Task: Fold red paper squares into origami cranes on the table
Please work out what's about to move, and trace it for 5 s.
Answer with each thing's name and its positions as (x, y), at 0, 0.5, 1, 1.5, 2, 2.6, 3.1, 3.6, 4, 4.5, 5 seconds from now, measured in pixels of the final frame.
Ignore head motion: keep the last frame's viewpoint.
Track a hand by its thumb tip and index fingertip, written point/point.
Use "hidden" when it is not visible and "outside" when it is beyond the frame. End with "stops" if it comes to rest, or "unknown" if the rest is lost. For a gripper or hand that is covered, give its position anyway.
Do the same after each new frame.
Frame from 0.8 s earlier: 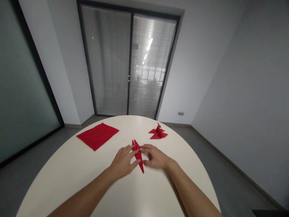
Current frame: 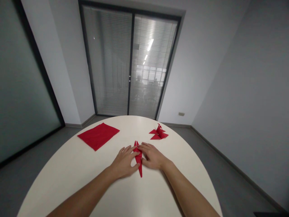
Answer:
left hand: (138, 164)/(140, 154) (136, 166)/(140, 157) (136, 166)/(139, 157) (136, 168)/(140, 156) (134, 168)/(141, 154) (135, 161)/(139, 155) (135, 155)/(136, 157) (135, 155)/(137, 154) (135, 155)/(139, 153) (136, 154)/(139, 154) (134, 152)/(137, 152)
right hand: (143, 161)/(136, 148) (141, 159)/(136, 146) (140, 158)/(135, 144) (140, 154)/(136, 143) (143, 153)/(136, 150) (144, 160)/(139, 157) (143, 155)/(143, 157) (144, 155)/(141, 152) (142, 157)/(137, 153) (141, 154)/(139, 154) (143, 157)/(138, 151)

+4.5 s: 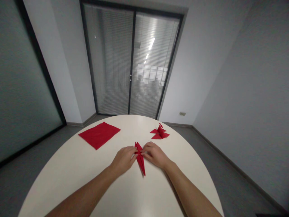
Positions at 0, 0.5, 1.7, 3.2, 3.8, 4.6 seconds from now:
partly folded red paper crane: (140, 158) (139, 156) (139, 158) (141, 165) (140, 164) (139, 161)
left hand: (137, 154)/(140, 153) (135, 151)/(138, 152) (137, 153)/(137, 154) (136, 163)/(141, 163) (135, 167)/(142, 161) (136, 156)/(140, 157)
right hand: (142, 154)/(140, 154) (144, 157)/(138, 151) (141, 154)/(141, 154) (143, 162)/(139, 157) (146, 163)/(139, 158) (144, 155)/(142, 159)

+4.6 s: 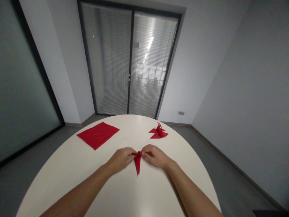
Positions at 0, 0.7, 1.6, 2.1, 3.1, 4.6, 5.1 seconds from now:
partly folded red paper crane: (138, 160) (137, 149) (139, 145) (138, 143) (138, 147) (138, 152) (137, 151)
left hand: (135, 156)/(138, 156) (135, 151)/(138, 149) (138, 153)/(138, 150) (137, 150)/(136, 149) (136, 150)/(136, 151) (135, 159)/(137, 161) (135, 159)/(139, 155)
right hand: (142, 154)/(140, 158) (138, 156)/(138, 142) (138, 148)/(140, 145) (137, 153)/(138, 146) (137, 152)/(140, 152) (139, 157)/(136, 145) (138, 155)/(135, 147)

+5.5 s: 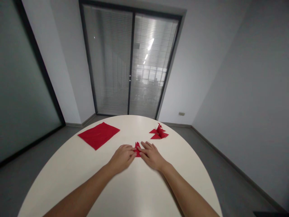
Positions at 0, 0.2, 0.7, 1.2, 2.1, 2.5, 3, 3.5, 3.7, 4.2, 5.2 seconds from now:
left hand: (135, 154)/(138, 155) (134, 152)/(136, 154) (133, 153)/(134, 151) (133, 153)/(134, 148) (134, 154)/(137, 154) (133, 154)/(137, 154) (132, 155)/(136, 157) (135, 157)/(136, 158) (134, 158)/(138, 157) (132, 158)/(135, 159) (133, 151)/(136, 149)
right hand: (140, 154)/(137, 148) (141, 153)/(137, 149) (140, 153)/(139, 150) (141, 153)/(141, 150) (142, 154)/(139, 153) (143, 154)/(140, 155) (143, 155)/(140, 156) (139, 160)/(139, 158) (139, 162)/(137, 157) (142, 160)/(137, 158) (139, 151)/(138, 150)

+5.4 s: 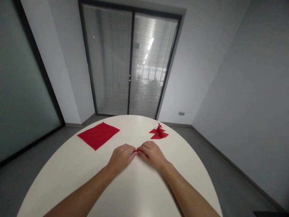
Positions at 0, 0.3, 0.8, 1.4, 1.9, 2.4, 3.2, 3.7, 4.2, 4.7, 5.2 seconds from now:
partly folded red paper crane: (137, 151) (137, 151) (138, 151) (138, 150) (138, 145) (137, 154) (138, 155) stops
left hand: (135, 152)/(135, 152) (133, 150)/(135, 150) (133, 150)/(135, 150) (132, 149)/(134, 150) (134, 146)/(131, 146) (134, 151)/(134, 152) (132, 154)/(134, 153) (131, 155)/(135, 156) (135, 160)/(136, 162) (138, 160)/(136, 162) (136, 156)/(136, 160)
right hand: (139, 151)/(137, 151) (139, 151)/(138, 150) (140, 151)/(137, 147) (140, 151)/(138, 144) (137, 148)/(144, 135) (138, 153)/(140, 145) (141, 153)/(140, 153) (144, 155)/(139, 155) (145, 156)/(138, 157) (141, 158)/(142, 160) (140, 162)/(142, 159)

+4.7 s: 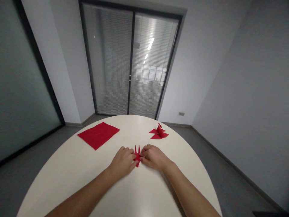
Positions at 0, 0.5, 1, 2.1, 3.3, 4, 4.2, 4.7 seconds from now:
partly folded red paper crane: (138, 157) (138, 157) (138, 158) (137, 155) (136, 151) (136, 149) (135, 150) (136, 152)
left hand: (137, 160)/(136, 162) (136, 157)/(135, 160) (133, 158)/(135, 159) (132, 158)/(136, 155) (135, 150)/(133, 144) (134, 150)/(133, 147) (134, 150)/(134, 148) (133, 151)/(135, 149)
right hand: (141, 159)/(142, 160) (140, 162)/(142, 160) (143, 161)/(142, 158) (142, 159)/(141, 154) (139, 150)/(140, 143) (137, 152)/(138, 144) (137, 150)/(137, 147) (143, 146)/(140, 140)

